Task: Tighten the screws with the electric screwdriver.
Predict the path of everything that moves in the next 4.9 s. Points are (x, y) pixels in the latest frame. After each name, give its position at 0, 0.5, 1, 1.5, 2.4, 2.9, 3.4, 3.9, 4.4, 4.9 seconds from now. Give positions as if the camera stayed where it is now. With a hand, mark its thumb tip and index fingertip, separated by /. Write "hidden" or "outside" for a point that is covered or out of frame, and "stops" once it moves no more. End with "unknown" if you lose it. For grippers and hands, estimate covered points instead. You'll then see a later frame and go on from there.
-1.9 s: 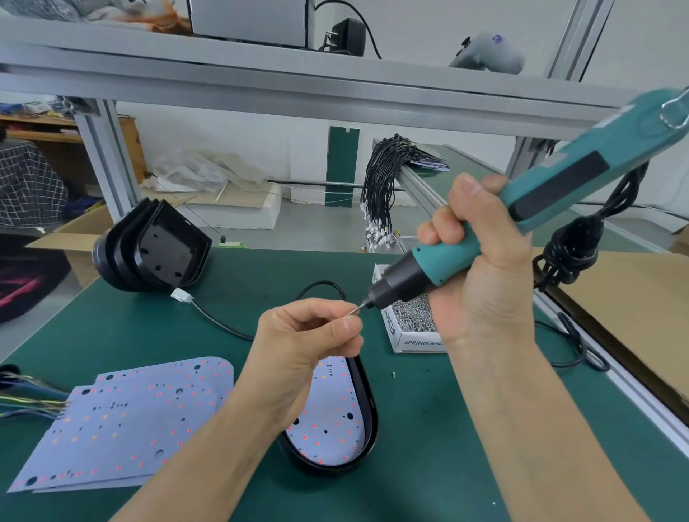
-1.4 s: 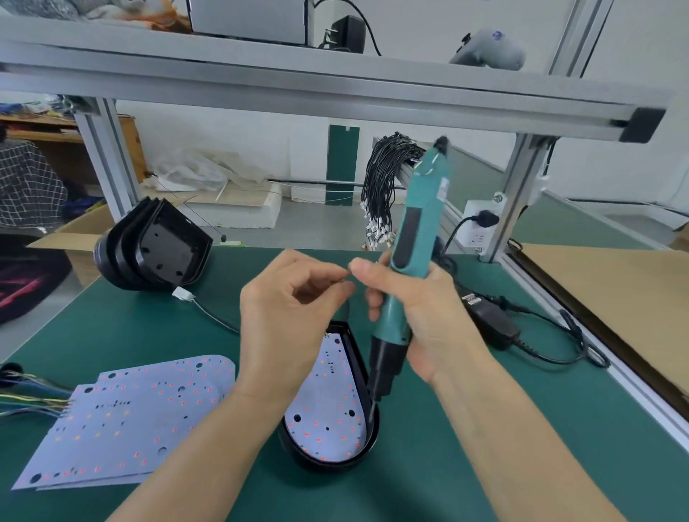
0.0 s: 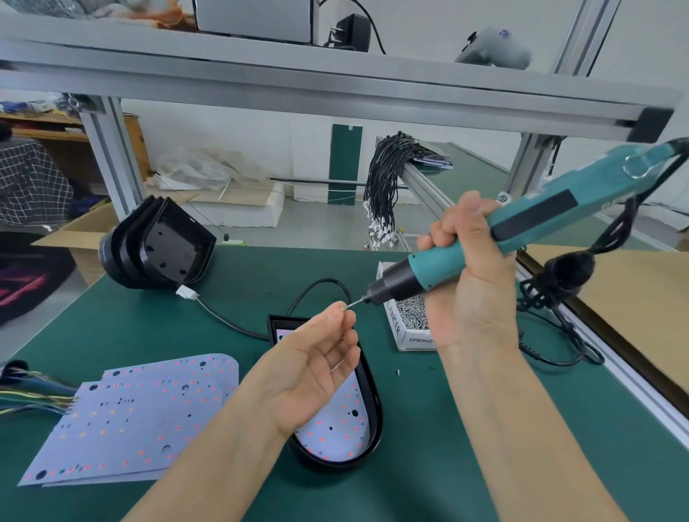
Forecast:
teal electric screwdriver: (515, 228) (517, 226) (523, 228) (516, 237) (500, 263) (507, 263) (409, 294) (401, 311) (389, 307) (434, 295)
left hand: (346, 316)/(353, 309) (352, 312)/(359, 305) (354, 310)/(359, 304) (346, 311)/(351, 301) (352, 313)/(355, 304) (339, 306)/(348, 303) (311, 242)/(316, 259) (345, 238)/(382, 252) (350, 246)/(373, 261) (348, 256)/(359, 258)
right hand: (460, 199)/(472, 222) (457, 195)/(475, 222) (469, 191)/(485, 223) (458, 205)/(471, 233) (470, 222)/(465, 250) (470, 221)/(475, 250) (362, 289)/(382, 287) (361, 300)/(364, 297) (340, 311)/(356, 298) (386, 294)/(403, 292)

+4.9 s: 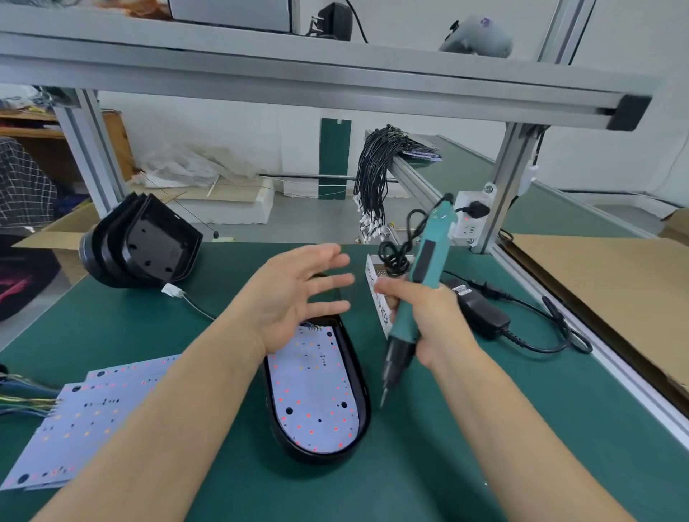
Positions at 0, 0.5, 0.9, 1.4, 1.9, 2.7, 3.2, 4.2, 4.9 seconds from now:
teal electric screwdriver: (420, 285) (481, 251) (511, 250) (522, 237) (498, 210) (489, 217) (486, 216) (477, 243) (423, 264)
small silver screw: hidden hidden hidden hidden (324, 306) (339, 328) (343, 332) (340, 328) (331, 332)
left hand: (333, 249)/(344, 250) (396, 288)/(398, 297) (394, 297)/(399, 308) (380, 278)/(382, 272) (333, 319)/(343, 317) (342, 341)/(351, 343) (343, 345)/(349, 348) (349, 353)/(345, 318) (299, 360)/(293, 349)
right hand: (372, 286)/(389, 283) (434, 239)/(455, 252) (459, 240)/(482, 254) (471, 215)/(493, 235) (442, 178)/(457, 209) (422, 197)/(447, 227) (410, 204)/(438, 231) (417, 222)/(439, 247) (379, 246)/(398, 264)

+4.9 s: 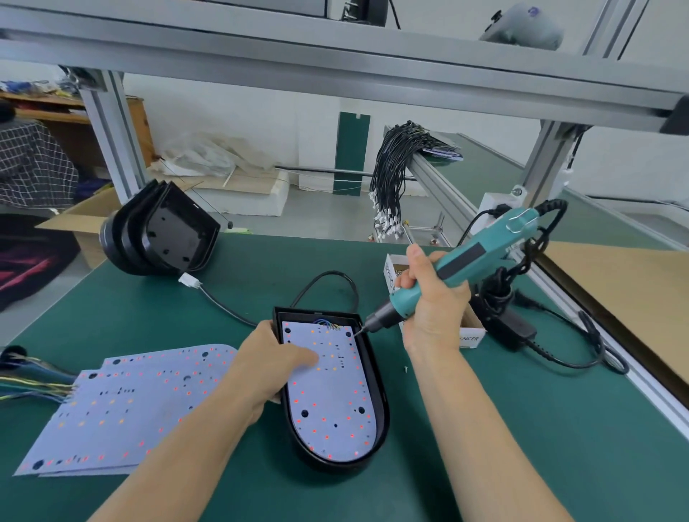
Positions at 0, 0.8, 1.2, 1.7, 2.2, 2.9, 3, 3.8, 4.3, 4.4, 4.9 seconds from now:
teal electric screwdriver: (452, 269) (477, 260) (496, 252) (516, 254) (570, 276) (535, 260) (536, 255) stops
small silver screw: (354, 336) (363, 328) (366, 324) (432, 368) stops
small silver screw: (406, 369) (406, 369) (406, 369) (406, 369) (406, 369) (373, 333) (365, 330) (361, 316) (357, 315) stops
left hand: (317, 362)/(309, 348) (354, 328)/(360, 321) (377, 330)/(372, 326) (357, 325)/(363, 309) (401, 350)/(403, 348) (363, 341)/(373, 331) (358, 336)/(369, 328) (360, 329)/(371, 322) (355, 321)/(363, 316) stops
right hand: (406, 247)/(426, 268) (428, 236)/(448, 261) (446, 227)/(465, 251) (462, 226)/(483, 254) (505, 247)/(532, 274) (481, 224)/(500, 260) (477, 221)/(494, 253) (480, 208)/(496, 249) (479, 208)/(493, 247) (481, 208)/(492, 250) (488, 208)/(498, 245)

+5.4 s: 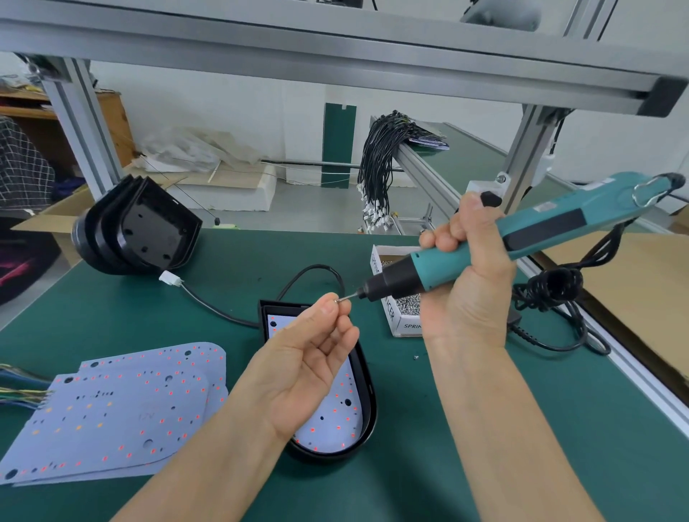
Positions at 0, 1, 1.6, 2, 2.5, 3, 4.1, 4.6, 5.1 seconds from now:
teal electric screwdriver: (512, 236) (484, 267) (486, 273) (494, 273) (490, 278) (500, 270) (509, 263) (516, 266) (514, 267)
small silver screw: (338, 300) (329, 287) (330, 293) (331, 291) (334, 293) (334, 295) (338, 297) stops
left hand: (338, 310)/(344, 301) (327, 292)/(330, 284) (325, 299)/(330, 288) (329, 299)/(332, 289) (331, 302)/(335, 291) (333, 303)/(338, 292) (340, 309)/(345, 292) stops
right hand: (458, 197)/(472, 235) (428, 256)/(458, 245) (431, 261)/(461, 251) (425, 267)/(465, 247) (431, 271)/(466, 252) (425, 279)/(467, 249) (439, 288)/(478, 245) (441, 289)/(485, 250) (439, 290)/(483, 251)

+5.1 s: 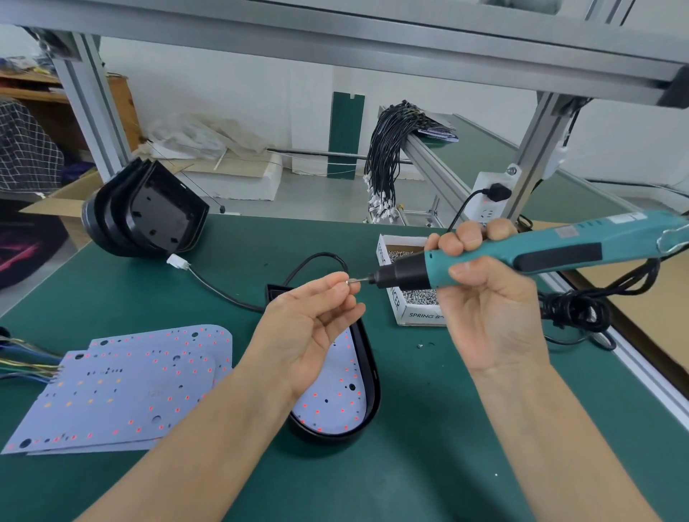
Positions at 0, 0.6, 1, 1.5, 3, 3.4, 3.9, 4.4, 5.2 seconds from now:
teal electric screwdriver: (525, 254) (495, 266) (462, 270) (424, 246) (620, 228) (599, 225) (489, 201) (482, 206) (470, 240)
small silver screw: (350, 281) (351, 287) (349, 323) (345, 323) hidden hidden hidden hidden hidden
small silver screw: hidden hidden hidden hidden hidden hidden (308, 278) (308, 284) (312, 291)
left hand: (347, 292)/(350, 281) (345, 294)/(349, 288) (309, 283)/(312, 270) (314, 356)/(298, 319) (408, 282)/(412, 293) (380, 253)/(384, 242) (301, 287)/(315, 278) (303, 293)/(317, 284) (305, 296)/(313, 290)
right hand: (448, 276)/(495, 238) (432, 280)/(466, 253) (403, 295)/(430, 269) (376, 250)/(399, 248) (599, 185)/(581, 206) (601, 173)/(564, 210) (521, 163)/(451, 188) (508, 163)/(448, 196) (490, 204)/(438, 227)

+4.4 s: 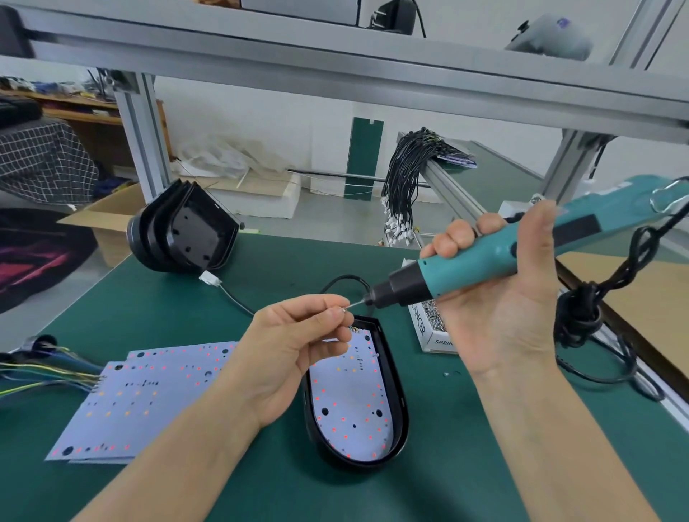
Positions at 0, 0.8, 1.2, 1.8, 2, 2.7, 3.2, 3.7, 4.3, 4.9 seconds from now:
teal electric screwdriver: (525, 244) (511, 275) (500, 280) (487, 278) (504, 283) (570, 305) (553, 309) (539, 305) stops
small silver screw: (346, 309) (345, 315) (343, 307) hidden hidden hidden (370, 351) (364, 350) stops
left hand: (340, 318)/(354, 309) (338, 319)/(347, 314) (350, 320)/(353, 302) (325, 320)/(323, 289) (338, 346)/(350, 343) (388, 397)/(393, 406) (370, 365)/(372, 353) (363, 367)/(368, 353) stops
right hand: (555, 207)/(488, 232) (534, 243)/(476, 260) (534, 246)/(476, 262) (514, 242)/(469, 263) (536, 249)/(486, 266) (600, 268)/(543, 279) (594, 276)/(524, 287) (578, 273)/(511, 283) (576, 268)/(511, 281) (570, 268)/(508, 282)

